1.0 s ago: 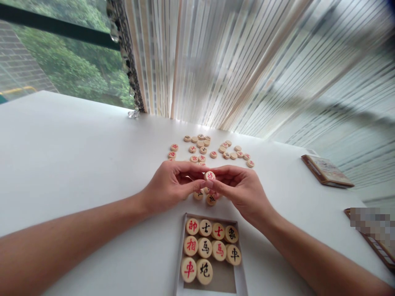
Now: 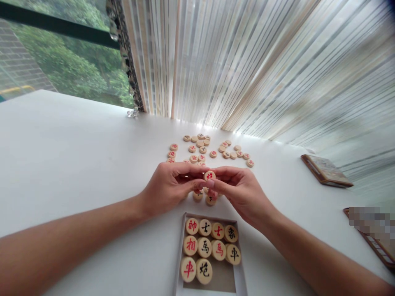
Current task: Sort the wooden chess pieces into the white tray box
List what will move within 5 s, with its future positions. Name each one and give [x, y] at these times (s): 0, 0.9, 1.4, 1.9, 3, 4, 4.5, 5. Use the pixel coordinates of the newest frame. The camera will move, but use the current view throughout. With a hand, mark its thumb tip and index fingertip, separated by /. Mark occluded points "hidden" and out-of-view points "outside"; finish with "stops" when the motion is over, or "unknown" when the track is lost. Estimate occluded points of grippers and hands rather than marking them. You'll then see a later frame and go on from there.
round wooden chess piece with red 炮 character: [210, 177] [209, 180] [208, 179] [208, 174] [209, 174] [209, 184] [209, 182] [210, 185]
left hand: [210, 185]/[214, 173] [211, 189]/[215, 178] [209, 186]/[213, 175] [207, 181]/[212, 170] [209, 182]/[213, 174] [211, 195]/[214, 184] [213, 192]/[211, 179] [211, 194]/[214, 182]
right hand: [204, 186]/[202, 177] [205, 184]/[206, 186] [209, 182]/[200, 178] [209, 180]/[203, 170] [208, 181]/[205, 176] [204, 182]/[210, 195] [202, 193]/[208, 193] [202, 190]/[210, 197]

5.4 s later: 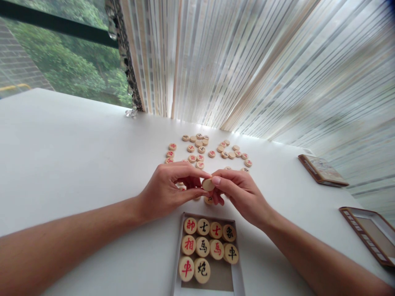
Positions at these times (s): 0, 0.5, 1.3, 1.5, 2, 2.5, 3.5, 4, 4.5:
round wooden chess piece with red 炮 character: [208, 184] [208, 183] [209, 180] [207, 178] [208, 187] [211, 196] [224, 283] [217, 281] [217, 275]
left hand: [210, 195]/[213, 181] [210, 194]/[211, 178] [209, 189]/[211, 178] [209, 184]/[208, 179] [207, 189]/[211, 184] [215, 196]/[217, 188] [204, 187]/[210, 188] stops
right hand: [210, 178]/[207, 195] [203, 194]/[208, 196] [203, 193]/[203, 188] [208, 186]/[203, 187] [206, 200]/[211, 189] [211, 206]/[207, 198] [229, 289]/[220, 277] [224, 290]/[216, 286] [226, 282]/[214, 281]

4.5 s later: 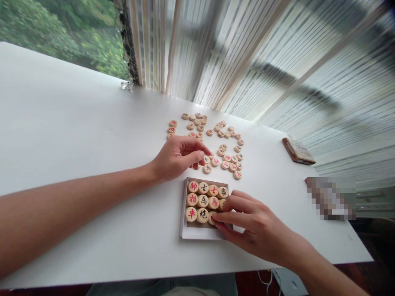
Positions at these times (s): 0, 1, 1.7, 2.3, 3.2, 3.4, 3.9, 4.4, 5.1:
round wooden chess piece with red 炮 character: [219, 126] [219, 126] [223, 127] [205, 139] [203, 142] [203, 144] [203, 142] [203, 141] [205, 145]
left hand: [205, 156]/[211, 158] [192, 138]/[195, 142] [192, 139]/[197, 142] [205, 144]/[201, 141] [205, 145]/[204, 143] [207, 146]/[204, 145] [205, 145]/[205, 144] [205, 143]/[204, 136] [207, 152]/[209, 142]
right hand: [220, 221]/[211, 222] [231, 125]/[227, 127] [221, 129]/[219, 128] [201, 148]/[201, 135] [205, 145]/[206, 139] [204, 146]/[205, 141] [206, 144]/[206, 140] [208, 141]/[204, 135] [202, 151]/[204, 144]

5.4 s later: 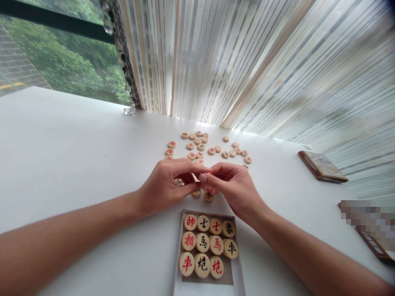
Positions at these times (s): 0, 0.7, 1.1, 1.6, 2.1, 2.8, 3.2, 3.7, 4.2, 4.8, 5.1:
round wooden chess piece with red 炮 character: [202, 176] [203, 177] [203, 174] [204, 171] [205, 169] [205, 167] [205, 167] [204, 166] [205, 168] [205, 175] [204, 177]
left hand: [203, 183]/[213, 174] [205, 185]/[212, 175] [207, 184]/[210, 171] [204, 176]/[209, 166] [204, 175]/[207, 161] [206, 176]/[206, 162] [204, 175]/[205, 160] [204, 175]/[205, 158] [207, 176]/[208, 166] [207, 183]/[211, 171] [207, 186]/[213, 176]
right hand: [196, 180]/[204, 181] [198, 180]/[204, 181] [200, 181]/[202, 178] [200, 184]/[204, 170] [203, 173]/[203, 164] [201, 179]/[205, 163] [202, 178]/[205, 160] [201, 182]/[205, 161] [201, 175]/[201, 167] [194, 186]/[203, 180] [198, 176]/[204, 185]

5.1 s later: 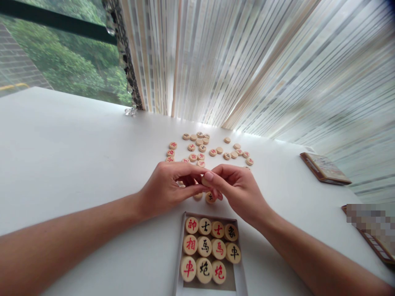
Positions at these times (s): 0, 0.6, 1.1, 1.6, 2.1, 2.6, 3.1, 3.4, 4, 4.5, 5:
round wooden chess piece with red 炮 character: [207, 179] [207, 180] [208, 182] [208, 182] [209, 184] [207, 178] [209, 183] [212, 174] [206, 175] [205, 184] [216, 188]
left hand: [210, 188]/[215, 179] [208, 187]/[212, 178] [211, 191]/[212, 179] [211, 191]/[211, 180] [208, 190]/[211, 184] [207, 187]/[209, 175] [208, 189]/[209, 182] [207, 181]/[208, 181] [202, 179]/[205, 175] [200, 179]/[194, 193] [197, 177]/[194, 191]
right hand: [200, 178]/[206, 187] [199, 187]/[206, 188] [205, 174]/[211, 192] [202, 184]/[210, 191] [196, 194]/[211, 194] [203, 187]/[208, 190] [195, 196]/[209, 195] [208, 176]/[210, 190] [209, 175]/[202, 176] [202, 192]/[203, 179] [213, 196]/[214, 191]

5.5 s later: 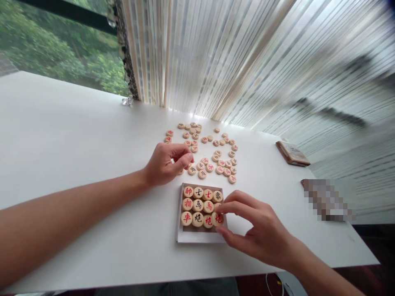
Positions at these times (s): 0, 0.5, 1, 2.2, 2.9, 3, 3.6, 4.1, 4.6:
round wooden chess piece with red 炮 character: [218, 218] [210, 222] [210, 221] [212, 218] stops
left hand: [192, 156]/[191, 166] [192, 157]/[191, 166] [192, 156]/[192, 166] [188, 149]/[188, 158] stops
right hand: [220, 226]/[215, 215] [215, 228]/[211, 220] [216, 227]/[210, 224] [218, 150]/[216, 157] [215, 152]/[214, 159] [215, 152]/[213, 159] [214, 152]/[213, 159] [214, 152]/[214, 160] [241, 133]/[231, 146]

